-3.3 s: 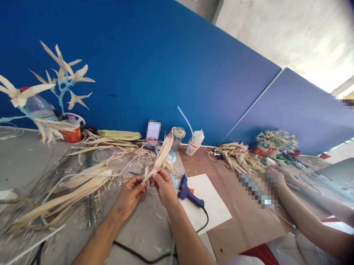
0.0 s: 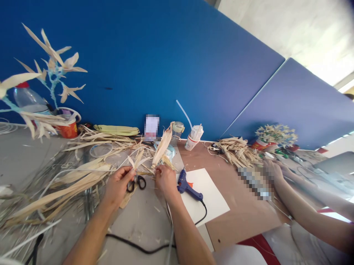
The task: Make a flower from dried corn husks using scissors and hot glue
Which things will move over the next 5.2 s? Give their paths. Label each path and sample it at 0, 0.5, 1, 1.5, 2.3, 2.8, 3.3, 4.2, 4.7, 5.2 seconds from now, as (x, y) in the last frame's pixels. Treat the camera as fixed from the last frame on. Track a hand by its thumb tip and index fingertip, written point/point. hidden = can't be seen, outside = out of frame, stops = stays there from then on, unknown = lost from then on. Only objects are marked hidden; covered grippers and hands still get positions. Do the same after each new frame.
small corn husk flower: (136, 165) (139, 167) (140, 167) (143, 170) (147, 175) (148, 177) (150, 176) (147, 175) stops
left hand: (136, 171)/(134, 171) (139, 173)/(138, 173) (140, 174)/(140, 173) (142, 176)/(141, 176) (145, 179)/(146, 180) (146, 181)/(149, 184) (145, 183)/(148, 187) (144, 179)/(143, 184) (143, 178)/(144, 181) (144, 179)/(145, 182)
right hand: (158, 171)/(155, 171) (159, 171)/(158, 172) (154, 165)/(151, 177) (154, 172)/(150, 175) (152, 173)/(151, 184) (148, 175)/(151, 187) (155, 172)/(159, 184) (160, 160)/(154, 176) (150, 173)/(151, 182) (151, 178)/(151, 184)

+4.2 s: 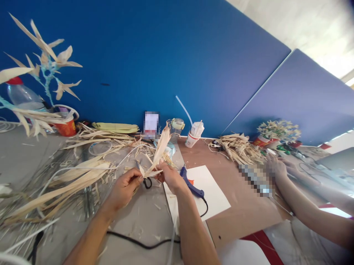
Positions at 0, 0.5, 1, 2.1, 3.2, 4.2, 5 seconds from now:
left hand: (143, 177)/(142, 181) (143, 175)/(143, 179) (143, 177)/(145, 179) (142, 176)/(143, 178) (142, 180)/(143, 186) (148, 183)/(147, 176) (146, 178)/(144, 176)
right hand: (159, 158)/(153, 174) (149, 171)/(151, 180) (150, 176)/(150, 182) (150, 176)/(151, 183) (154, 171)/(156, 184) (156, 163)/(156, 176) (145, 170)/(148, 173)

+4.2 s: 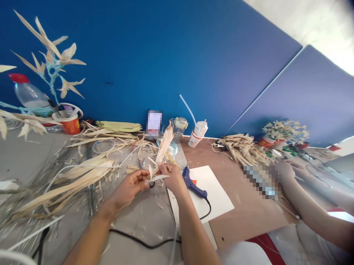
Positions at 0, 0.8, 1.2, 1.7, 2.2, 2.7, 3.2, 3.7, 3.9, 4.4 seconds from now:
small corn husk flower: (153, 174) (148, 169) (148, 169) (145, 166) (146, 168) (148, 169) (148, 171) (149, 171) stops
left hand: (151, 182)/(150, 175) (149, 177)/(147, 176) (148, 177)/(145, 176) (145, 173)/(141, 172) (148, 176)/(145, 175) (149, 174)/(146, 175) (149, 180)/(147, 176) (149, 178)/(145, 176) stops
right hand: (160, 162)/(159, 176) (149, 169)/(152, 172) (149, 172)/(151, 174) (153, 168)/(155, 170) (150, 170)/(154, 174) (150, 172)/(154, 174) (150, 174)/(153, 175) (151, 173)/(153, 174) stops

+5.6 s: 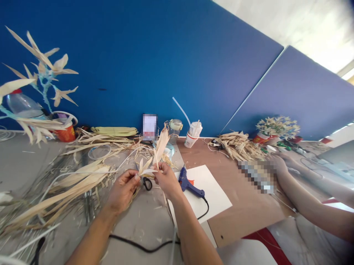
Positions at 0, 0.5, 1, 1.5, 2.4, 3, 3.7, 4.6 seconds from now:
small corn husk flower: (143, 169) (137, 165) (134, 162) stops
blue hot glue gun: (185, 181) (185, 181) (185, 181) (185, 181) (185, 181) (184, 182) (200, 163) (157, 177)
left hand: (142, 177)/(139, 175) (135, 173)/(132, 171) stops
right hand: (153, 168)/(152, 169) (158, 170)/(157, 163) (160, 167)/(160, 161) (157, 173)/(158, 168) (158, 146)/(151, 143) (193, 184)/(190, 176) (199, 172)/(196, 165) (155, 186)/(155, 184)

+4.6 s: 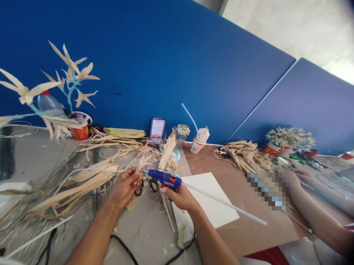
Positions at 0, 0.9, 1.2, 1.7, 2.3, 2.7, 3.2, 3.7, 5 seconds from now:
blue hot glue gun: (164, 180) (163, 179) (163, 179) (162, 180) (163, 179) (164, 178) (165, 178) (179, 172) (193, 188)
right hand: (161, 188)/(161, 186) (161, 187)/(158, 187) (160, 186)/(157, 185) (159, 188)/(158, 188) (160, 187)/(158, 187) (160, 186)/(159, 187) (161, 186)/(160, 186) (173, 179)/(175, 177) (144, 171)/(143, 171)

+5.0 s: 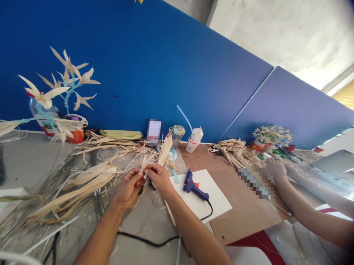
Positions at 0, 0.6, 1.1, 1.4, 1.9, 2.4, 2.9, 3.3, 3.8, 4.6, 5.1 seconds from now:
small corn husk flower: (144, 163) (149, 166) (149, 166) (149, 165) (144, 162) (145, 164) (152, 169) (149, 166) (127, 156) (143, 161) (143, 161)
black-handled scissors: (147, 184) (147, 184) (147, 184) (147, 184) (147, 184) (147, 184) (147, 184) (147, 184) (143, 183) (150, 172) (156, 170)
left hand: (145, 172)/(142, 172) (149, 176)/(145, 178) (150, 177)/(146, 179) (150, 175)/(145, 178) (147, 173)/(143, 170) (148, 175)/(146, 174) (152, 177)/(150, 176) (148, 175)/(145, 173) (132, 166)/(129, 165) (143, 171)/(140, 169) (144, 173)/(142, 170)
right hand: (145, 171)/(143, 171) (147, 173)/(149, 175) (147, 175)/(148, 177) (146, 174)/(147, 175) (147, 172)/(147, 167) (149, 171)/(148, 168) (161, 162)/(154, 167) (164, 160)/(164, 164) (147, 180)/(148, 180) (154, 173)/(152, 167) unknown

